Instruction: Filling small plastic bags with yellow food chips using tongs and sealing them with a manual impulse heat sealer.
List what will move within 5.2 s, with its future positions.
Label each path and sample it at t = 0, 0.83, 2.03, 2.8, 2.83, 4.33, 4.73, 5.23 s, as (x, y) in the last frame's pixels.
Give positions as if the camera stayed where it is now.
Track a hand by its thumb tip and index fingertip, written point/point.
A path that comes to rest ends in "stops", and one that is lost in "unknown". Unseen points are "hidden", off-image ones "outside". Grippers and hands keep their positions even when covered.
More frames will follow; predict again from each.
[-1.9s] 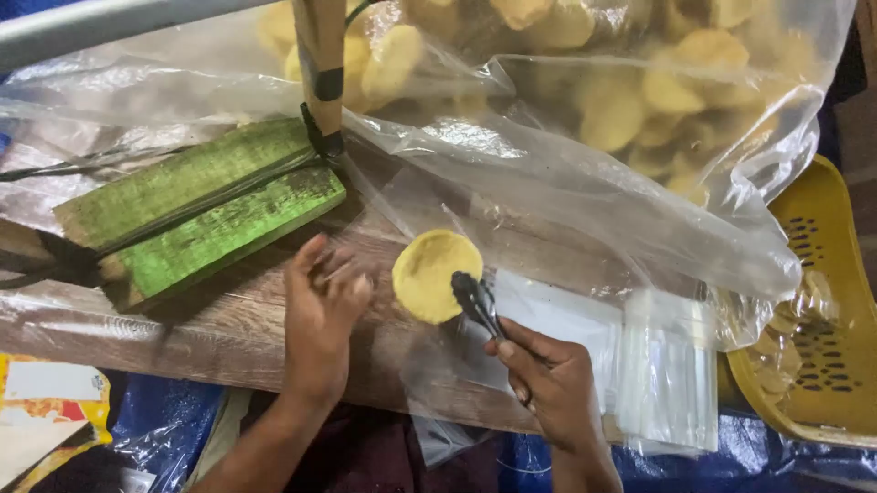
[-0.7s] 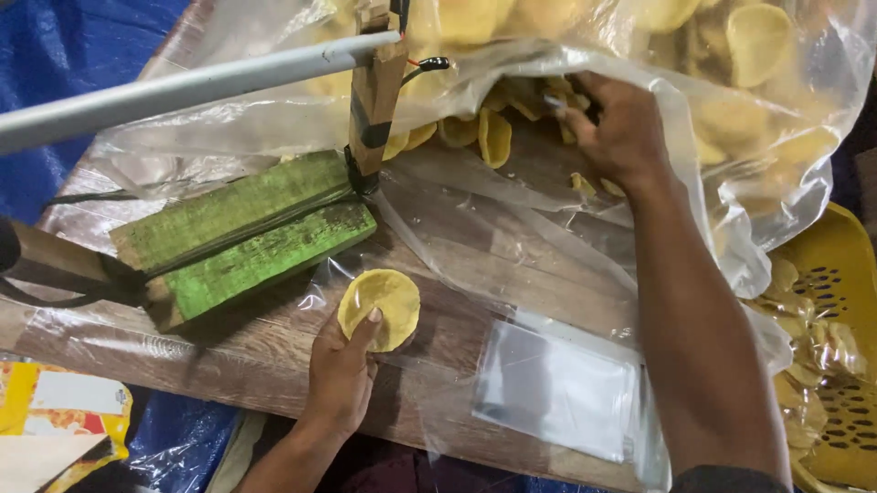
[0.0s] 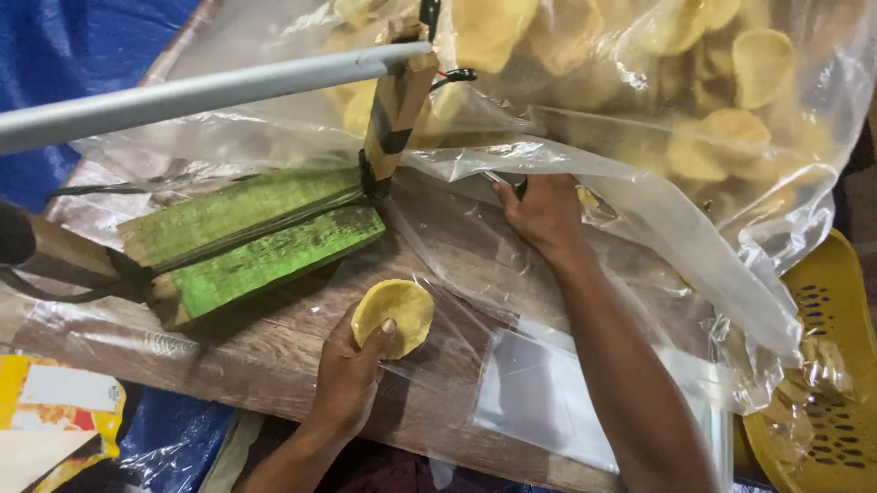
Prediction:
black metal tongs: (507, 185) (499, 157) (574, 257) (555, 316) (555, 315) (579, 392) (566, 391) (552, 381)
small clear plastic bag: (391, 320) (403, 329) (411, 333) (392, 313) (392, 312) (399, 290) (398, 288) (416, 301)
large round yellow chip: (393, 318) (403, 326) (409, 331) (399, 310) (400, 309) (409, 287) (411, 290) (431, 302)
curled yellow chip: hidden hidden (525, 232) (507, 282) (509, 282) (517, 356) (497, 361) (488, 347)
left hand: (390, 328)/(396, 300) (402, 336)/(405, 304) (406, 341)/(406, 309) (389, 314)/(391, 291) (388, 313)/(391, 289) (363, 276)/(402, 272) (364, 280)/(395, 278) (391, 296)/(409, 265)
right hand: (501, 189)/(525, 182) (495, 156)/(503, 143) (581, 281)/(577, 234) (568, 341)/(572, 319) (564, 338)/(569, 318) (588, 420)/(594, 381) (570, 417)/(572, 375) (557, 401)/(560, 367)

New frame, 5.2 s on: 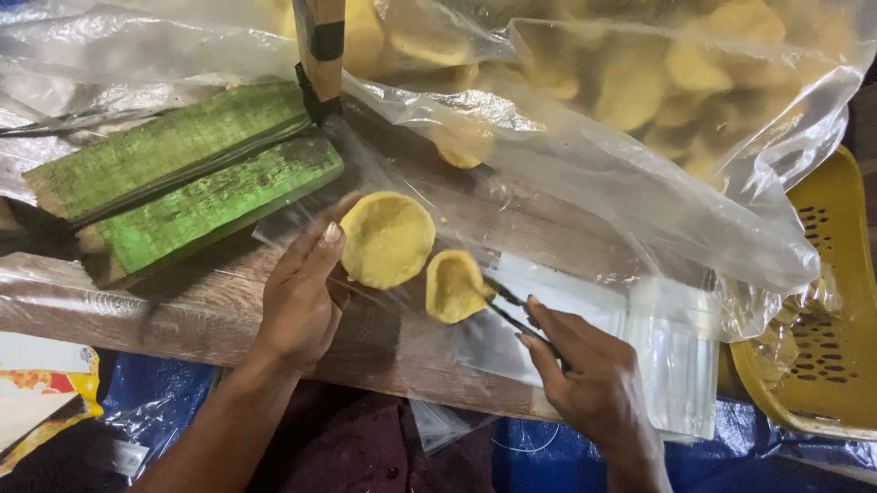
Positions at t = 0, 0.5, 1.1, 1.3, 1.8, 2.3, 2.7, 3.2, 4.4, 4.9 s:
black metal tongs: (525, 319) (516, 315) (492, 307) (512, 311) (484, 194) (531, 209) (571, 293) (538, 307) (519, 327) (501, 323)
small clear plastic bag: (367, 240) (380, 247) (377, 251) (362, 246) (331, 239) (318, 232) (318, 225) (314, 231) (323, 229) (335, 231)
large round yellow chip: (385, 240) (394, 246) (384, 247) (359, 238) (327, 232) (321, 223) (321, 214) (315, 223) (327, 219) (336, 223)
curled yellow chip: (455, 286) (449, 275) (425, 275) (409, 268) (386, 258) (380, 249) (380, 238) (376, 247) (384, 246) (392, 252)
rough orange-yellow chip: (462, 141) (462, 141) (462, 141) (462, 141) (462, 141) (472, 163) (501, 240) (507, 218) (473, 271) (459, 266)
left hand: (336, 235)/(358, 199) (340, 239)/(366, 222) (383, 268)/(397, 247) (357, 255)/(368, 245) (321, 241)/(337, 233) (292, 226)/(333, 220) (288, 216)/(336, 200) (285, 230)/(327, 210) (278, 227)/(334, 200) (292, 235)/(343, 207)
right hand: (530, 339)/(533, 303) (516, 338)/(528, 296) (483, 332)/(491, 283) (511, 339)/(520, 289) (484, 209)/(498, 177) (528, 229)/(540, 200) (579, 318)/(586, 287) (550, 337)/(547, 302) (536, 355)/(529, 327) (511, 361)/(519, 329)

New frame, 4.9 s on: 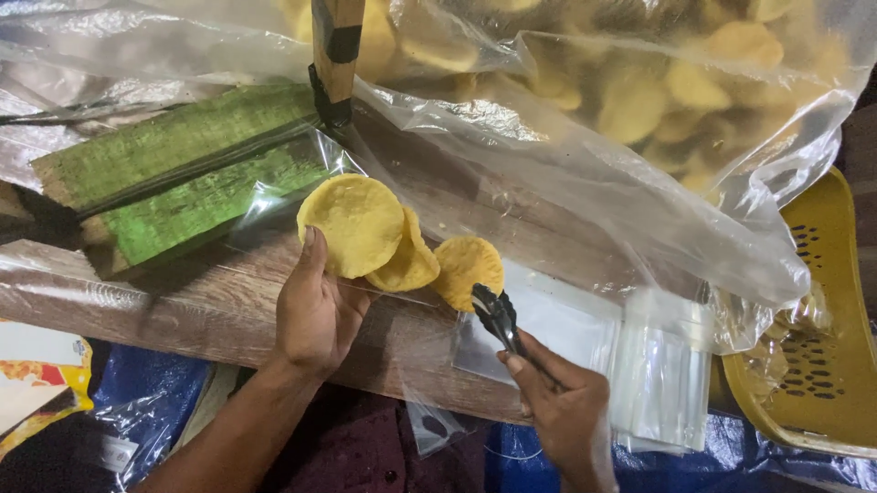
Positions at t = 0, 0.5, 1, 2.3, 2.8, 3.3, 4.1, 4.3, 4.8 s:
black metal tongs: (504, 330) (495, 343) (492, 337) (474, 326) (486, 330) (516, 293) (486, 299) (477, 301) (477, 301)
small clear plastic bag: (349, 233) (357, 236) (351, 245) (361, 232) (357, 227) (400, 261) (419, 268) (424, 267) (430, 283)
large round yellow chip: (351, 225) (346, 220) (341, 229) (349, 212) (323, 194) (373, 216) (406, 245) (431, 251) (437, 269)
curled yellow chip: (403, 255) (390, 266) (388, 265) (395, 231) (362, 226) (410, 231) hidden hidden hidden
rough orange-yellow chip: (466, 273) (452, 288) (450, 287) (427, 276) (395, 253) (413, 273) (422, 280) (420, 273) (432, 299)
left hand: (309, 234)/(357, 210) (365, 255)/(376, 240) (405, 289)/(410, 260) (371, 257)/(385, 257) (379, 260)/(385, 252) (392, 278)/(412, 262) (392, 277)/(437, 278) (354, 254)/(429, 294) (418, 329)/(416, 263)
right hand: (513, 367)/(522, 336) (512, 375)/(508, 342) (513, 368)/(505, 341) (490, 357)/(490, 324) (502, 369)/(498, 324) (521, 314)/(541, 265) (477, 295)/(485, 290) (515, 255)/(525, 247) (515, 261)/(520, 253)

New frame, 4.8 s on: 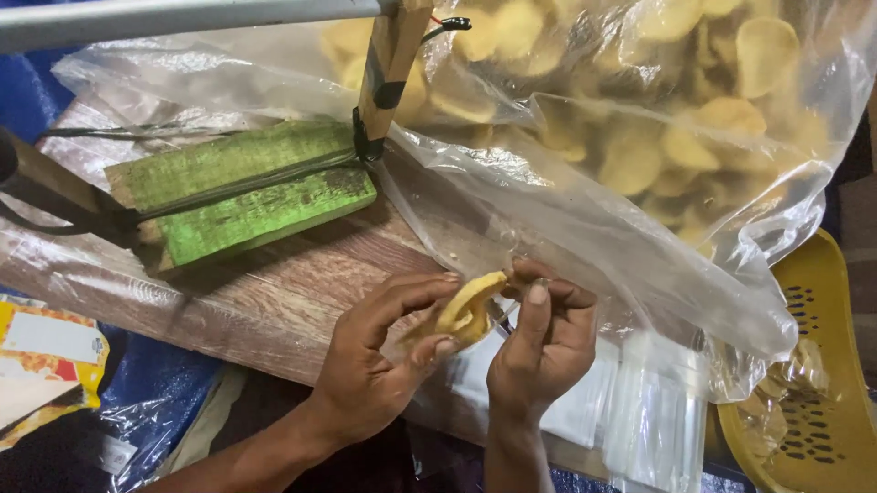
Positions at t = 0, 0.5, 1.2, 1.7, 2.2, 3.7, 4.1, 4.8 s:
large round yellow chip: (470, 294) (469, 287) (460, 291) (456, 284) (467, 284) (473, 286) stops
curled yellow chip: hidden hidden hidden hidden hidden (442, 348) (445, 340) (449, 327)
rough orange-yellow chip: (463, 322) (458, 319) (451, 326) (445, 305) (457, 321) (469, 328) (465, 318) (470, 315)
left hand: (453, 345)/(454, 287) (442, 307)/(444, 278) (435, 279)/(427, 272) (431, 271)/(424, 267) (437, 261)/(426, 253) (454, 257)/(444, 252) (461, 270)/(457, 261) (451, 257)/(447, 247)
right hand: (538, 293)/(543, 287) (520, 304)/(526, 297) (527, 301)/(542, 301) (502, 291)/(505, 290) (532, 294)/(546, 268) (542, 295)/(553, 303) (522, 292)/(532, 292) (545, 291)/(558, 292)

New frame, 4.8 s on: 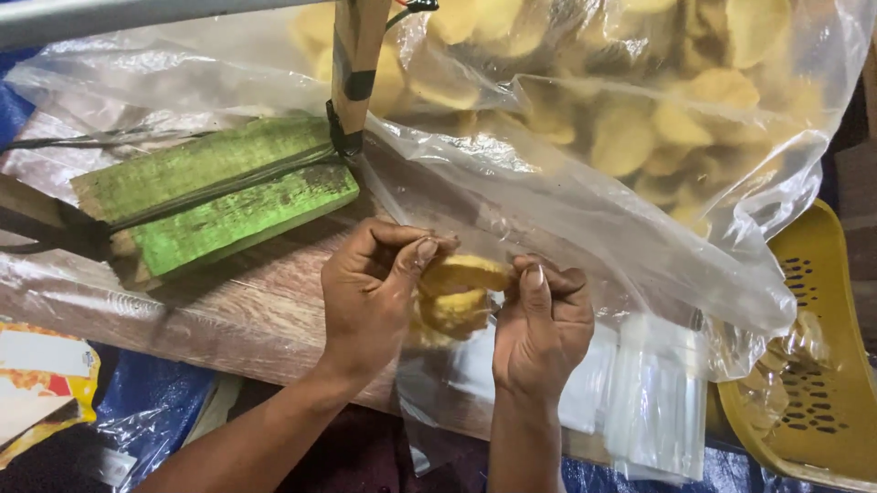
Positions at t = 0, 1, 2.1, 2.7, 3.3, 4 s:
small clear plastic bag: (460, 293) (454, 286) (453, 283) (451, 271) (451, 268) (442, 261)
large round yellow chip: (465, 274) (456, 268) (453, 264) (456, 254) (455, 251) (442, 256)
rough orange-yellow chip: (458, 310) (451, 308) (448, 300) (445, 287) (447, 287) (432, 277)
left hand: (434, 250)/(429, 240) (437, 239)/(436, 242) (416, 225)/(420, 228) (420, 228)/(420, 227) (411, 237)/(432, 220) (405, 246)/(418, 215)
right hand: (534, 281)/(548, 281) (487, 271)/(488, 267) (534, 259)/(531, 252) (539, 261)/(539, 257) (532, 251)/(524, 248) (508, 264)/(524, 239)

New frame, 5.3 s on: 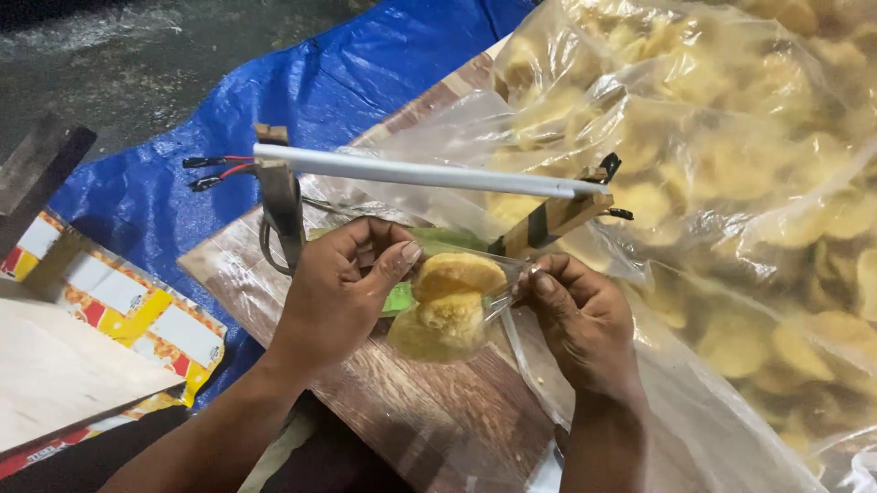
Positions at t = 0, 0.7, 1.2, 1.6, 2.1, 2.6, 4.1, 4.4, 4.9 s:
small clear plastic bag: (447, 301) (436, 279) (427, 273) (428, 268) (432, 265) (430, 261) (430, 261) (432, 259) (441, 289)
large round yellow chip: (459, 278) (442, 254) (434, 248) (435, 240) (436, 236) (432, 232) (435, 230) (436, 228) (444, 268)
curled yellow chip: (432, 334) (424, 312) (414, 308) (417, 307) (420, 304) (418, 299) (417, 298) (419, 296) (432, 326)
rough orange-yellow chip: (451, 312) (439, 288) (431, 282) (433, 279) (436, 276) (434, 273) (434, 271) (436, 270) (446, 304)
left hand: (412, 259)/(416, 253) (387, 233)/(388, 226) (379, 222)/(385, 219) (378, 217)/(386, 213) (379, 217)/(384, 209) (379, 214)/(384, 206) (379, 210)/(383, 203) (381, 208)/(382, 201) (397, 243)/(391, 219)
right hand: (542, 283)/(534, 276) (522, 242)/(509, 246) (516, 234)/(508, 236) (516, 225)/(508, 227) (517, 219)/(512, 227) (516, 215)/(509, 228) (516, 217)/(511, 223) (516, 212)/(511, 222) (528, 251)/(516, 252)

